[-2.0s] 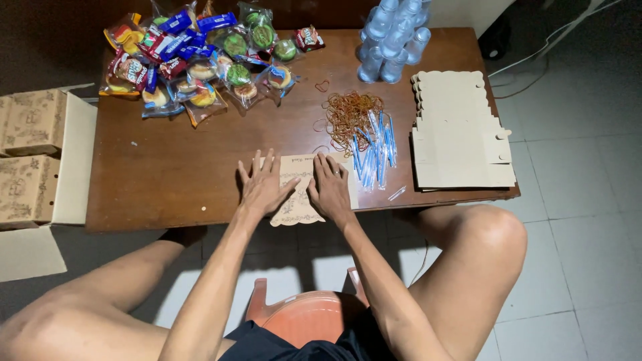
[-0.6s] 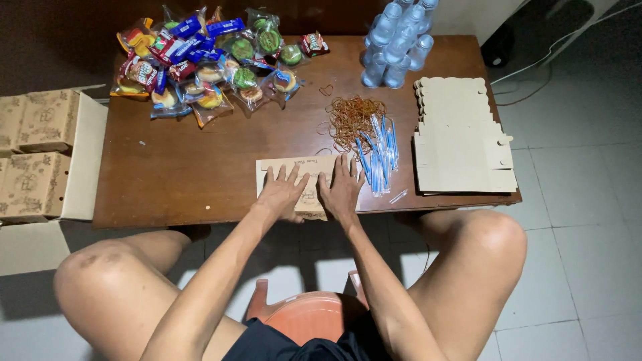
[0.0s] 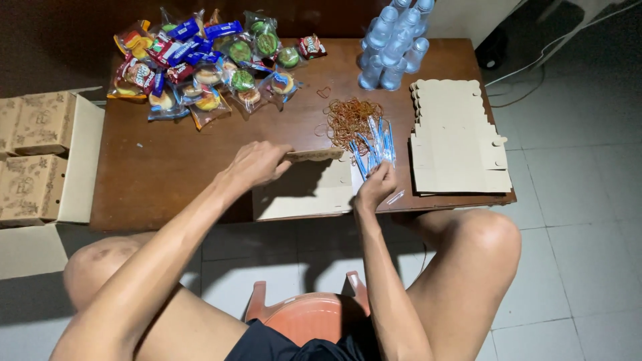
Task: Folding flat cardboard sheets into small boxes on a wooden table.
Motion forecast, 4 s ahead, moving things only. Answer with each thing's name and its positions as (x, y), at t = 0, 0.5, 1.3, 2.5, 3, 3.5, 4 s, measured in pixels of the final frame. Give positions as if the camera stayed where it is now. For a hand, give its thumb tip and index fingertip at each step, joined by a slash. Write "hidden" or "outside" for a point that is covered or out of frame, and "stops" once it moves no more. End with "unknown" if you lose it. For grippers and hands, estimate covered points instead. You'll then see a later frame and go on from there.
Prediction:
brown cardboard box blank: (306, 183) (301, 174) (303, 198) (301, 161) (305, 151) (284, 167) (299, 179)
left hand: (285, 165)/(284, 164) (300, 187)/(311, 173) (301, 230)/(312, 215) (277, 124)/(281, 101) (280, 185)/(272, 167) (271, 187)/(256, 165) (283, 190)/(283, 159)
right hand: (384, 162)/(371, 176) (293, 202)/(303, 200) (297, 206)/(307, 203) (294, 209)/(302, 189) (282, 208)/(300, 186) (251, 240)/(258, 211) (317, 193)/(311, 173)

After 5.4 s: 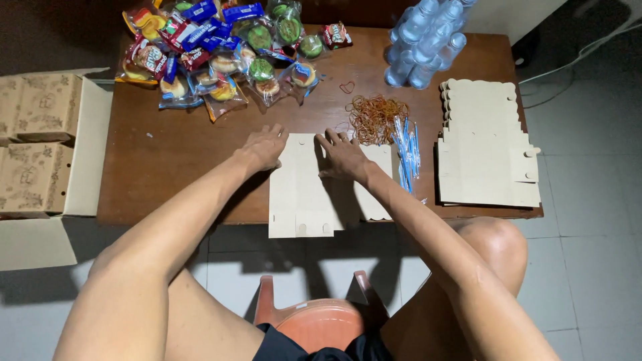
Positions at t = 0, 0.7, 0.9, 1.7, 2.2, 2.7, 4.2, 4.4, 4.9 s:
left hand: (279, 165)/(285, 134) (282, 171)/(289, 141) (288, 154)/(290, 148) (291, 172)/(293, 159) (288, 174)/(293, 157) (294, 185)/(300, 160) (291, 187)/(290, 156) (283, 187)/(279, 156) (297, 189)/(304, 159)
right hand: (321, 178)/(317, 136) (327, 164)/(322, 142) (328, 158)/(323, 151) (314, 182)/(319, 156) (298, 201)/(306, 159) (299, 204)/(307, 160) (313, 206)/(318, 163) (312, 206)/(319, 162) (307, 203)/(313, 162)

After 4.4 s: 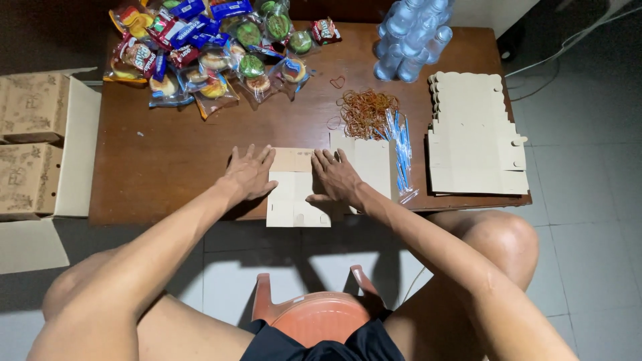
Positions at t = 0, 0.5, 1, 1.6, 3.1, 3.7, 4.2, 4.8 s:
brown cardboard box blank: (327, 182) (320, 180) (310, 175) (309, 177) (307, 182) (293, 184) (286, 184) (286, 185)
left hand: (277, 182)/(272, 152) (290, 184)/(297, 154) (286, 177)/(285, 154) (287, 173)/(288, 153) (310, 184)/(308, 154) (291, 183)/(291, 156) (275, 185)/(287, 153) (275, 186)/(290, 153)
right hand: (307, 200)/(312, 157) (301, 198)/(306, 157) (332, 159)/(330, 125) (327, 162)/(319, 136) (340, 172)/(334, 140) (351, 157)/(345, 137) (345, 150)/(346, 135) (341, 151)/(337, 146)

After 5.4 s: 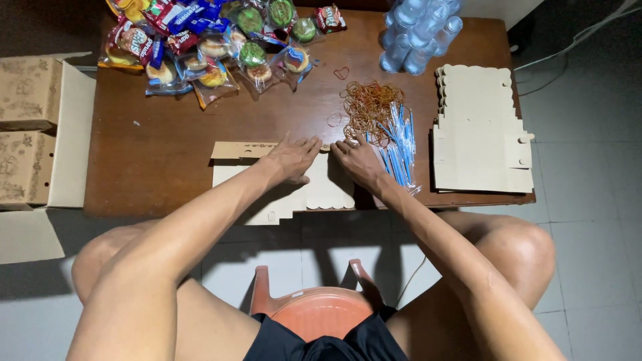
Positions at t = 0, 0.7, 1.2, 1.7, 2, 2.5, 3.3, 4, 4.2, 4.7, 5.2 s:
brown cardboard box blank: (285, 180) (284, 183) (286, 183) (284, 182) (283, 182) (283, 182) (288, 184) (304, 167) (308, 166) (310, 163) (321, 147)
left hand: (307, 183)/(321, 143) (320, 192)/(318, 154) (318, 190)/(324, 152) (309, 187)/(327, 145) (262, 165)/(277, 138) (274, 152)/(272, 143) (284, 135)/(282, 147) (308, 121)/(313, 116) (311, 119)/(313, 117) (313, 123)/(315, 115) (311, 146)/(301, 136)
right hand: (339, 155)/(332, 148) (319, 177)/(324, 146) (319, 182)/(328, 147) (319, 182)/(329, 148) (321, 185)/(312, 151) (317, 214)/(297, 187) (324, 215)/(298, 174) (312, 211)/(286, 178) (306, 193)/(285, 175) (318, 193)/(298, 178) (332, 172)/(323, 163)

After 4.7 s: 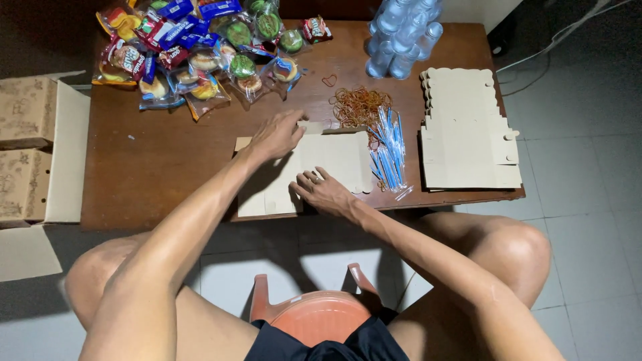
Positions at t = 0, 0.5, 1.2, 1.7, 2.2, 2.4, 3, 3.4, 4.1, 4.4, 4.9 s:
brown cardboard box blank: (303, 168) (313, 153) (320, 147) (320, 142) stops
left hand: (303, 129)/(305, 122) (302, 151)/(292, 143) (273, 200)/(286, 158) (271, 175)/(271, 173) (273, 164)/(273, 161) (271, 166)/(276, 149) (278, 195)/(278, 176) (274, 195)/(285, 166) (276, 196)/(289, 169) (280, 196)/(288, 168) (288, 205)/(285, 169)
right hand: (312, 198)/(292, 184) (325, 177)/(316, 168) (333, 163)/(325, 167) (314, 193)/(306, 162) (309, 164)/(307, 155) (307, 161)/(308, 155) (304, 163)/(307, 139) (312, 161)/(311, 160) (314, 162)/(312, 141) (284, 204)/(293, 166) (293, 204)/(307, 165)

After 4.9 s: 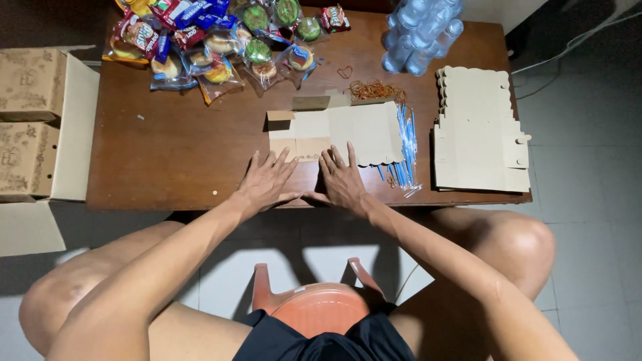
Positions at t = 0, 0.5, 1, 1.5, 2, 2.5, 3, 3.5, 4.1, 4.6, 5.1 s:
brown cardboard box blank: (333, 131) (334, 133) (333, 131) (330, 130) (330, 133) (332, 131) (333, 130) (327, 129) (312, 130) (305, 138) (306, 139)
left hand: (297, 197)/(296, 160) (301, 194)/(300, 159) (297, 196)/(294, 160) (295, 176)/(289, 159) (323, 187)/(331, 157) (330, 199)/(330, 157) (331, 199)/(329, 156) (323, 185)/(322, 155) (311, 175)/(308, 152) (317, 176)/(314, 158) (325, 202)/(333, 172)
right hand: (303, 196)/(320, 157) (311, 186)/(328, 159) (326, 188)/(328, 159) (336, 158)/(336, 156) (336, 151)/(344, 141) (332, 171)/(337, 162) (347, 174)/(349, 159) (371, 163)/(360, 148) (346, 165)/(348, 163) (341, 163)/(339, 158) (338, 163)/(344, 163)

